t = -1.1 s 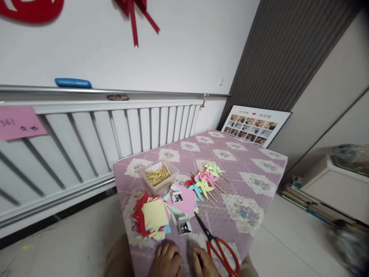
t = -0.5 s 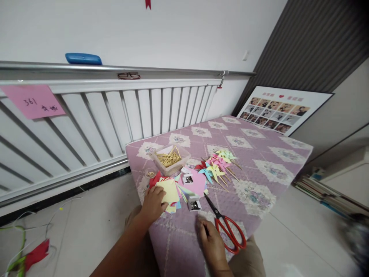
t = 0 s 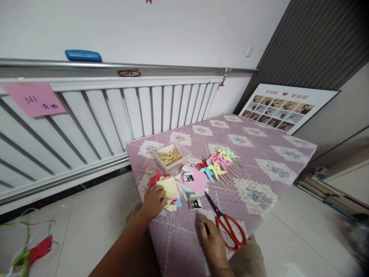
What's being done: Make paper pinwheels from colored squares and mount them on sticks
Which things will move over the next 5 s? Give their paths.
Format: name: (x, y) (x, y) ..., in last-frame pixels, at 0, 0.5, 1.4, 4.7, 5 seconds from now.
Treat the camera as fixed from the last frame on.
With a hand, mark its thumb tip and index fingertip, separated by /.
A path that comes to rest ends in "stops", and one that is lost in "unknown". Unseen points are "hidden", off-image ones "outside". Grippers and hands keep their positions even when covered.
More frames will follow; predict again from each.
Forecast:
yellow paper square: (168, 189) (165, 183) (193, 235) hidden (181, 216)
red-handled scissors: (221, 216) (221, 216) (221, 216) (198, 271) (198, 271)
left hand: (165, 198)/(167, 197) (160, 189)/(163, 191) (178, 241)/(189, 238) unknown
right hand: (201, 223)/(198, 221) (201, 223)/(199, 221) (198, 239)/(192, 238) outside/(186, 263) outside/(187, 264)

